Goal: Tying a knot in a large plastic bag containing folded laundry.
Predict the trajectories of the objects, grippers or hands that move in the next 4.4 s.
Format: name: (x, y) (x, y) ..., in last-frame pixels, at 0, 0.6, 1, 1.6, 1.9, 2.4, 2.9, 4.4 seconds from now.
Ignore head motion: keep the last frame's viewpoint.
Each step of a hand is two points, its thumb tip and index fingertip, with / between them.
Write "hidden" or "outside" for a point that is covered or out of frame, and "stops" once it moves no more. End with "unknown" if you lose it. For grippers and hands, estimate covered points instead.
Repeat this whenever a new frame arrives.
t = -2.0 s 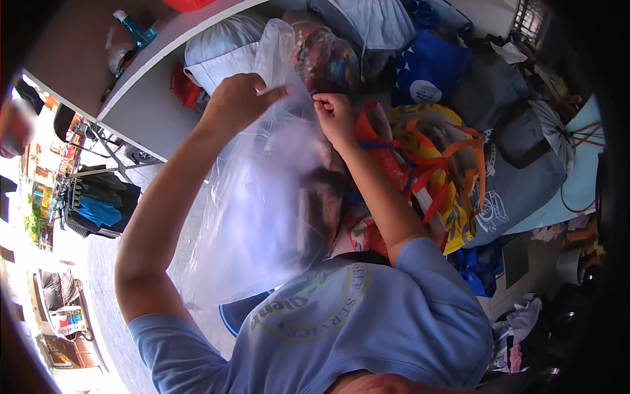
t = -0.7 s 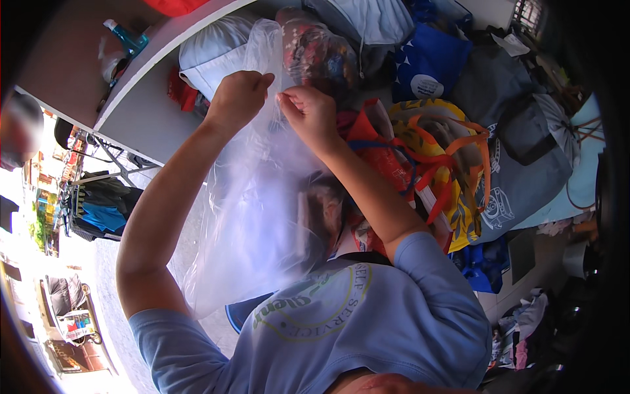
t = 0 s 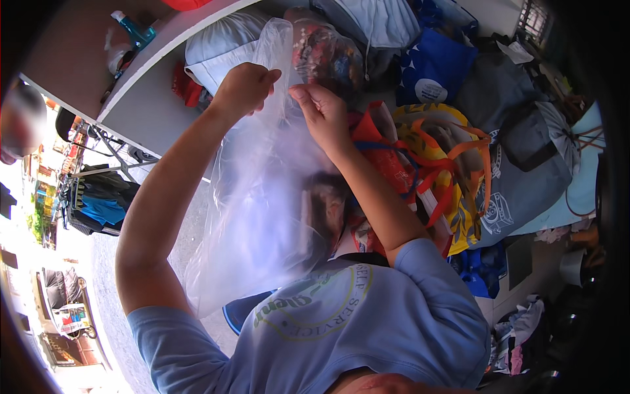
clear plastic bag of folded laundry: (268, 205) (276, 200) (276, 191) (292, 167) (295, 168) (301, 167) (306, 155) (307, 162)
left hand: (281, 72)/(267, 94) (295, 125)/(288, 118) (230, 114)/(225, 115) (209, 70)/(200, 71) (237, 117)/(221, 82) (245, 244)/(219, 197) (221, 241)/(240, 227) (178, 217)/(168, 209)
right hand: (294, 94)/(294, 92) (312, 88)/(298, 71) (304, 86)/(301, 84) (338, 90)/(342, 78) (348, 73)/(349, 69) (364, 71)/(360, 53) (387, 22)/(383, 20) (405, 29)/(400, 17)

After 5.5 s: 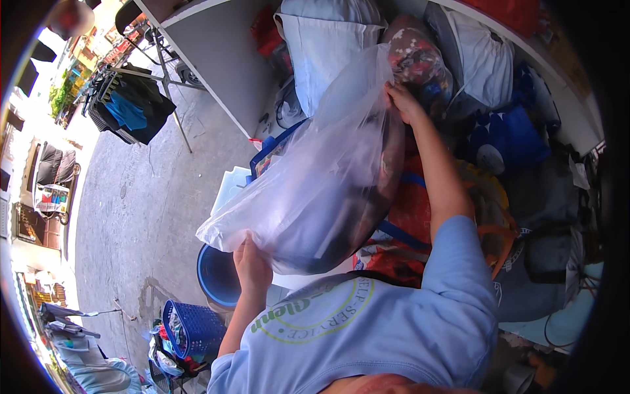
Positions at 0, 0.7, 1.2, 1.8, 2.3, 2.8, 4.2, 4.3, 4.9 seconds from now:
clear plastic bag of folded laundry: (320, 182) (316, 173) (318, 177) (322, 166) (325, 169) (324, 170) (328, 167) stops
left hand: (249, 235)/(256, 226) (253, 226)/(257, 220) (235, 229)/(246, 220) (252, 185)/(247, 180) (308, 132)/(301, 151) (308, 126)/(308, 138) (305, 111)/(306, 124) (303, 111)/(305, 125) (299, 122)/(296, 130)
right hand: (383, 84)/(380, 86) (380, 70)/(372, 70) (372, 78)/(372, 79) (371, 70)/(371, 70) (322, 117)/(308, 107) (327, 120)/(312, 109) (322, 159)/(336, 140) (320, 158)/(330, 143) (336, 124)/(342, 122)

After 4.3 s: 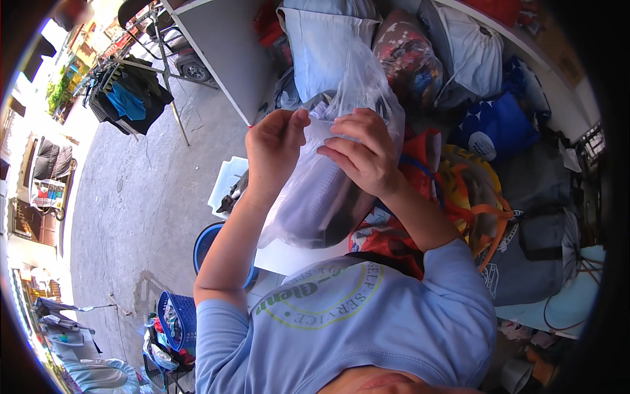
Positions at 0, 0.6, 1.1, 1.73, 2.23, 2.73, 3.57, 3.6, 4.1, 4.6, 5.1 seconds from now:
clear plastic bag of folded laundry: (328, 167) (332, 165) (324, 175) (314, 185) stops
left hand: (304, 111)/(306, 125) (300, 122)/(296, 130) (291, 135)/(293, 144) (281, 173)/(299, 182) (282, 184)/(298, 193) (281, 180)/(295, 191) (285, 193)/(293, 203) (286, 193)/(294, 203) (286, 196)/(293, 206) stops
right hand: (321, 158)/(331, 143) (337, 124)/(342, 122) (335, 116)/(344, 115) outside (363, 13)/(355, 5) (350, 11)/(350, 2) outside outside outside outside outside

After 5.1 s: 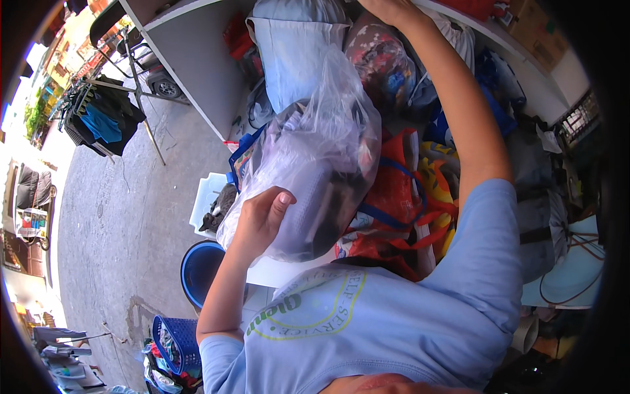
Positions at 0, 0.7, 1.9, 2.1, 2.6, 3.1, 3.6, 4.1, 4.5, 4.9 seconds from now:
left hand: (288, 193)/(292, 203) (292, 205)/(286, 192) (267, 120)/(263, 121) (263, 118)/(259, 119) (265, 120)/(255, 113) (307, 90)/(312, 94) (309, 92)/(312, 96) (321, 139)/(304, 102) (248, 223)/(251, 220) (209, 248)/(202, 239)
right hand: outside (310, 129)/(304, 123) (333, 66)/(332, 65) (336, 68)/(337, 66) (335, 70)/(334, 66) (340, 76)/(343, 75) (325, 116)/(327, 109) (343, 87)/(326, 80) (321, 93)/(331, 96) (313, 107)/(320, 103)

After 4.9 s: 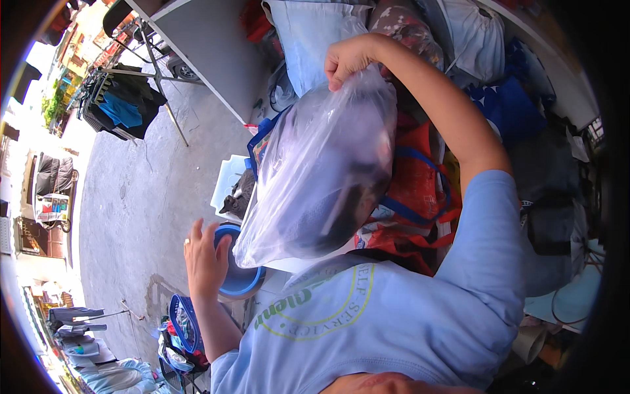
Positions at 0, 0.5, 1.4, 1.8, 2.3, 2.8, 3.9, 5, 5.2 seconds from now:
left hand: (222, 236)/(216, 227) (321, 167)/(319, 163) (313, 194)/(313, 189) (291, 188)/(289, 175) (320, 182)/(316, 185) (309, 177)/(313, 187) (294, 198)/(297, 190) (331, 160)/(328, 171) (332, 157)/(330, 168)
right hand: (333, 92)/(341, 87) (389, 63)/(389, 50) (345, 156)/(340, 156) (346, 157)/(342, 154) (357, 141)/(350, 136) (332, 139)/(327, 128) (337, 148)/(345, 148) (352, 91)/(344, 81) (346, 153)/(341, 150)

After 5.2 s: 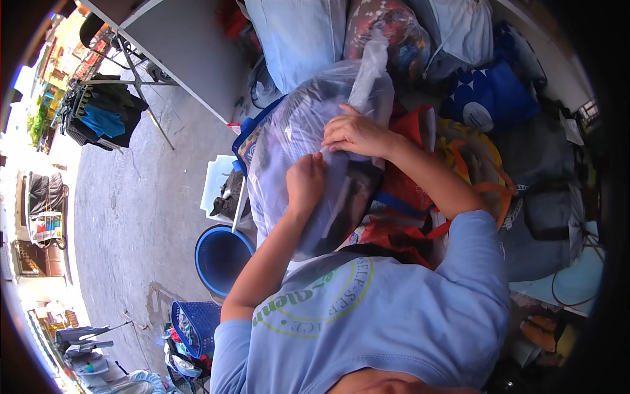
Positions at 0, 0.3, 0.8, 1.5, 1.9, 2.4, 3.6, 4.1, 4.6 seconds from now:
clear plastic bag of folded laundry: (317, 163) (315, 162) (315, 168) (315, 165) (316, 162) (315, 162) (306, 163) (308, 166) (307, 172)
left hand: (319, 154)/(318, 166) (314, 184)/(310, 174) (225, 236)/(226, 229) (321, 162)/(319, 160) (320, 161)/(318, 162) (317, 158)/(316, 161) outside outside (321, 141)/(316, 145)
right hand: (333, 149)/(328, 146) (328, 145)/(329, 142) (328, 144)/(332, 146) (328, 145)/(330, 140) (375, 55)/(371, 51) (334, 149)/(329, 142) (320, 150)/(321, 148) (320, 152)/(321, 150) (320, 148)/(321, 144)

